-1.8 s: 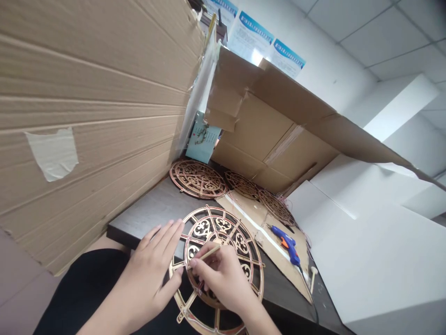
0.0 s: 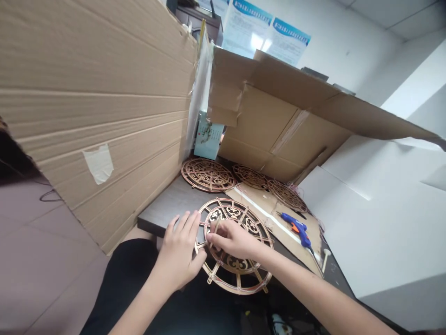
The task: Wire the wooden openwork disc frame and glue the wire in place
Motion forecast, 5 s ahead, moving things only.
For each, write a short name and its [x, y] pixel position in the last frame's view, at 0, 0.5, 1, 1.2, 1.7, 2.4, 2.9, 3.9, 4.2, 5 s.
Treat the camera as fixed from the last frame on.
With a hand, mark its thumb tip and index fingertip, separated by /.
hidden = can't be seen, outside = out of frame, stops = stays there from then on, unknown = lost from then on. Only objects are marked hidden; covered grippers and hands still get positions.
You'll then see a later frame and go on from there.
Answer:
thin wooden stick tool: [213, 233] [214, 234] [211, 229] [214, 228] [212, 232] [208, 241] [202, 233] [217, 231] [216, 231] [212, 234]
left hand: [199, 246]/[202, 217] [197, 246]/[202, 217] [193, 247]/[202, 217] [194, 245]/[202, 216] [194, 246]/[202, 217] [203, 245]/[202, 217] [203, 244]/[203, 218] [201, 243]/[206, 216] [202, 241]/[205, 216] [204, 238]/[206, 215]
right hand: [205, 241]/[214, 245] [208, 241]/[215, 248] [203, 238]/[213, 244] [205, 233]/[212, 240] [204, 244]/[215, 248] [205, 246]/[208, 253] [204, 246]/[212, 248] [211, 243]/[225, 245] [210, 245]/[222, 247] [211, 243]/[216, 249]

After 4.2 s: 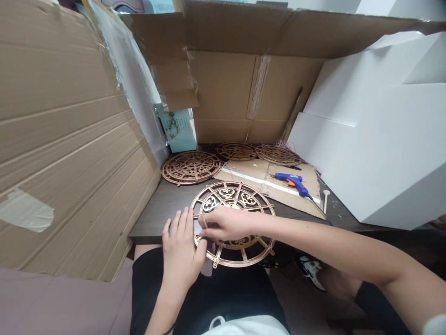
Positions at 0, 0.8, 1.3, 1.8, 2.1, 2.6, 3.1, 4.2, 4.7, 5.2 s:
thin wooden stick tool: [204, 222] [203, 226] [205, 222] [210, 219] [209, 222] [208, 226] [207, 231] [209, 225] [209, 227] [210, 229]

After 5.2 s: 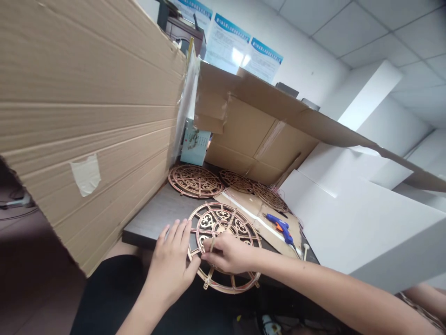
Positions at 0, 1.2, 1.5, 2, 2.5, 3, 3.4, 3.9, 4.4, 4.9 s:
right hand: [204, 260]/[215, 260] [201, 256]/[214, 262] [202, 261]/[215, 264] [203, 240]/[211, 261] [215, 226]/[211, 253] [202, 249]/[215, 265] [201, 258]/[212, 276] [202, 255]/[210, 272] [215, 225]/[220, 245] [214, 228]/[220, 249]

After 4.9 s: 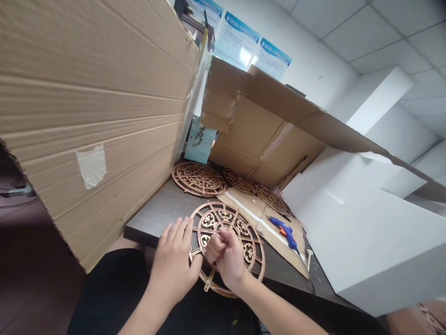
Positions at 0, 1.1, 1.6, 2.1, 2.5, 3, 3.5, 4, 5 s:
thin wooden stick tool: [218, 242] [216, 244] [221, 241] [226, 238] [229, 232] [231, 230] [229, 232] [225, 241] [237, 226]
right hand: [220, 228]/[226, 250] [214, 233]/[222, 253] [208, 248]/[222, 268] [225, 227]/[230, 246] [234, 225]/[234, 246] [231, 228]/[233, 249] [225, 234]/[229, 253] [213, 246]/[223, 264] [231, 226]/[235, 242]

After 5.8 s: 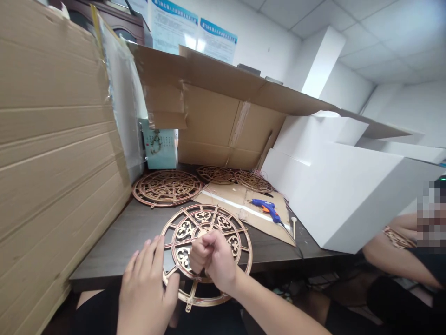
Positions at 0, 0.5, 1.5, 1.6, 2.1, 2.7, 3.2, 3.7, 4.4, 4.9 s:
round wooden openwork disc frame: [205, 242] [205, 242] [205, 242] [205, 242] [205, 242] [205, 242] [205, 242] [203, 245] [197, 234] [196, 235]
thin wooden stick tool: [210, 234] [195, 243] hidden hidden hidden [177, 246] hidden hidden hidden hidden
left hand: [174, 266]/[168, 236] [175, 268]/[169, 237] [174, 271]/[170, 239] [174, 272]/[169, 239] [172, 275]/[168, 241] [174, 269]/[168, 240] [172, 274]/[172, 238] [155, 257]/[162, 246] [203, 297]/[198, 279] [183, 292]/[182, 279]
right hand: [206, 236]/[216, 253] [190, 235]/[202, 248] [186, 240]/[198, 252] [188, 239]/[200, 250] [179, 245]/[194, 257] [171, 239]/[184, 245] [205, 234]/[218, 243] [236, 227]/[246, 237] [222, 224]/[231, 237] [221, 230]/[231, 239]

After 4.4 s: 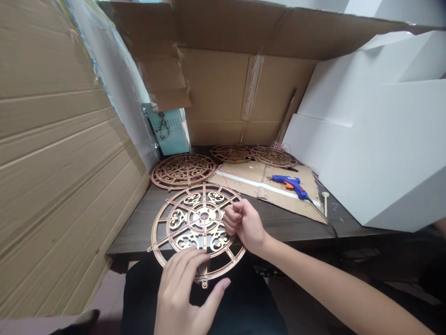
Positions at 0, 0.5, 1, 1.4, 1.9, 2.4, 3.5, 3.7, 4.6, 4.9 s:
round wooden openwork disc frame: [204, 218] [203, 218] [203, 220] [203, 219] [212, 219] [211, 231] [218, 234] stops
left hand: [217, 275]/[210, 259] [197, 271]/[194, 259] [193, 280]/[193, 272] [191, 278]/[187, 266] [178, 259]/[186, 238] [176, 223]/[176, 216] [208, 235]/[187, 205] stops
right hand: [231, 206]/[242, 219] [228, 213]/[242, 222] [234, 230]/[249, 241] [232, 237]/[246, 248] [230, 220]/[244, 235] [225, 209]/[239, 220] [186, 174]/[196, 191] [180, 176]/[191, 195] [188, 183]/[197, 196] [184, 186]/[196, 198]

